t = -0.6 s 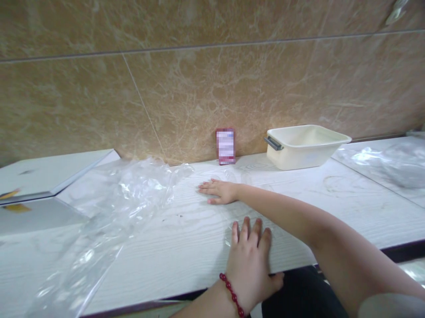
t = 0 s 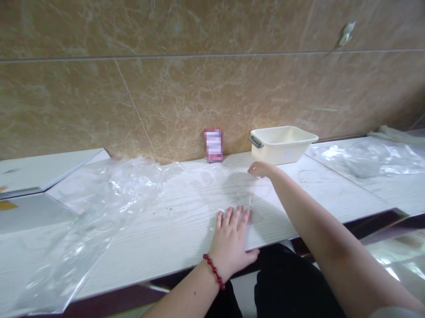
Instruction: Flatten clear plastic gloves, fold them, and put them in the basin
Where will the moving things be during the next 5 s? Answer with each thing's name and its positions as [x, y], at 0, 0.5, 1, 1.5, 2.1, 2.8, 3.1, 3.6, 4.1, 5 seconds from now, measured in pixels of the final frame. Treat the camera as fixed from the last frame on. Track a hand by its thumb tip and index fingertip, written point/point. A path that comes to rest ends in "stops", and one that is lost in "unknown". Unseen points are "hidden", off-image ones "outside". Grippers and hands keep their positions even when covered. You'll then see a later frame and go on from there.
clear plastic glove: [226, 194] [233, 190] [238, 195] [237, 195] [237, 197] [237, 197] [237, 197] [237, 197] [236, 198] [231, 200]
left hand: [261, 252]/[250, 211] [250, 203]/[247, 196] [239, 193]/[241, 187] [236, 181]/[236, 177] [237, 193]/[235, 189] [236, 195]/[235, 189] [235, 196]/[234, 189] [235, 195]/[234, 190] [234, 198]/[236, 192] [227, 194]/[224, 188]
right hand: [248, 172]/[249, 173] [254, 182]/[256, 185] [251, 186]/[249, 176] [246, 190]/[241, 180] [252, 193]/[245, 189] [253, 199]/[240, 186] stops

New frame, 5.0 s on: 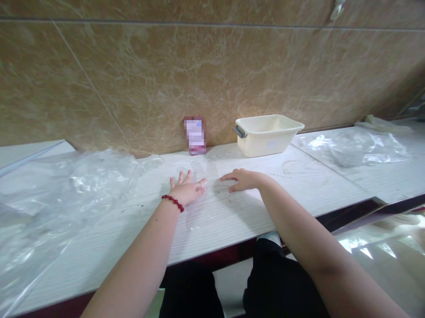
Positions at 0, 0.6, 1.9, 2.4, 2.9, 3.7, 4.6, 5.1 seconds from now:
clear plastic glove: [209, 193] [202, 192] [197, 193] [200, 193] [200, 192] [201, 194] [213, 212] [209, 212]
left hand: [205, 188]/[204, 181] [174, 179]/[167, 179] [177, 171]/[179, 166] [184, 190]/[185, 181] [181, 183]/[180, 173] [187, 173]/[190, 164] [197, 242]/[205, 236] [193, 244]/[201, 223]
right hand: [229, 192]/[220, 180] [224, 179]/[220, 174] [203, 173]/[195, 174] [203, 177]/[197, 177] [205, 172]/[202, 171] [238, 213]/[235, 212] [246, 244]/[228, 211] [230, 220]/[217, 216]

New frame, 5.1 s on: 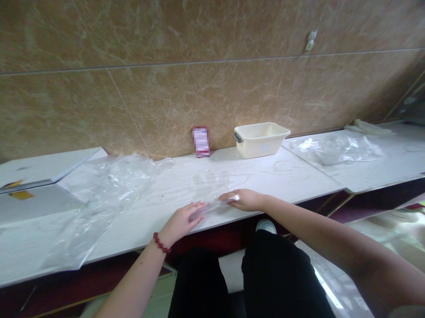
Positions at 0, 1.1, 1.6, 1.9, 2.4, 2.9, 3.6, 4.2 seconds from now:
clear plastic glove: [214, 198] [209, 176] stops
left hand: [203, 218]/[208, 206] [201, 175]/[198, 175] [199, 175]/[194, 170] [199, 172]/[197, 170] [198, 180]/[194, 176] [195, 187]/[192, 181] [199, 187]/[198, 178] [193, 178]/[191, 174]
right hand: [229, 203]/[219, 201] [222, 173]/[224, 172] [224, 173]/[225, 170] stops

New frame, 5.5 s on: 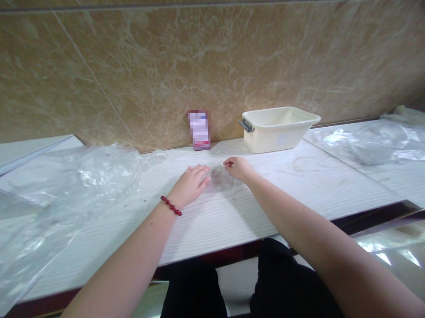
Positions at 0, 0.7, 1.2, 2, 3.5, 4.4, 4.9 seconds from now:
clear plastic glove: [215, 178] [208, 176] [210, 178] [210, 176] [231, 173] [216, 181] [218, 180]
left hand: [208, 179]/[211, 170] [215, 190]/[218, 179] [207, 180]/[207, 169] [209, 176]/[203, 166] [216, 173]/[225, 172] [209, 171]/[216, 164] [209, 170]/[216, 163]
right hand: [228, 167]/[224, 165] [213, 167]/[207, 164] [214, 172]/[210, 165] [214, 173]/[213, 164] [247, 146]/[241, 150] [231, 166]/[231, 165] [232, 164]/[231, 165]

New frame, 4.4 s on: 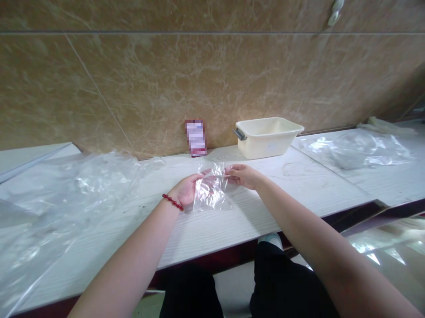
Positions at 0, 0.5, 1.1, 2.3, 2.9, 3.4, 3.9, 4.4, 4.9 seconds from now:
clear plastic glove: [212, 186] [214, 185] [210, 182] [215, 181] [218, 182] [220, 180] [219, 180] [212, 170] [213, 172]
left hand: [205, 177]/[212, 170] [205, 176]/[212, 170] [201, 171]/[206, 163] [201, 177]/[204, 172] unknown
right hand: [226, 172]/[226, 171] [227, 170]/[226, 171] [224, 179]/[223, 179] [227, 171]/[227, 171] [229, 170]/[233, 169] [229, 170]/[235, 168] unknown

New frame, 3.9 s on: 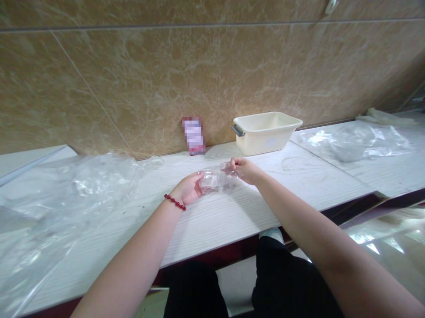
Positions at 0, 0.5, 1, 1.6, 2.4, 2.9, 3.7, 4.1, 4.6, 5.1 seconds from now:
clear plastic glove: [218, 178] [210, 168] [212, 170] [215, 174] [214, 174] [212, 171] [210, 175] [211, 175] [211, 175] [213, 179]
left hand: [205, 174]/[211, 172] [198, 167]/[202, 162] [200, 171]/[203, 165] [200, 175]/[205, 167] [200, 173]/[203, 166] [201, 172]/[200, 158] [199, 180]/[203, 168] [197, 176]/[202, 168] [200, 181]/[203, 167] [204, 187]/[204, 173]

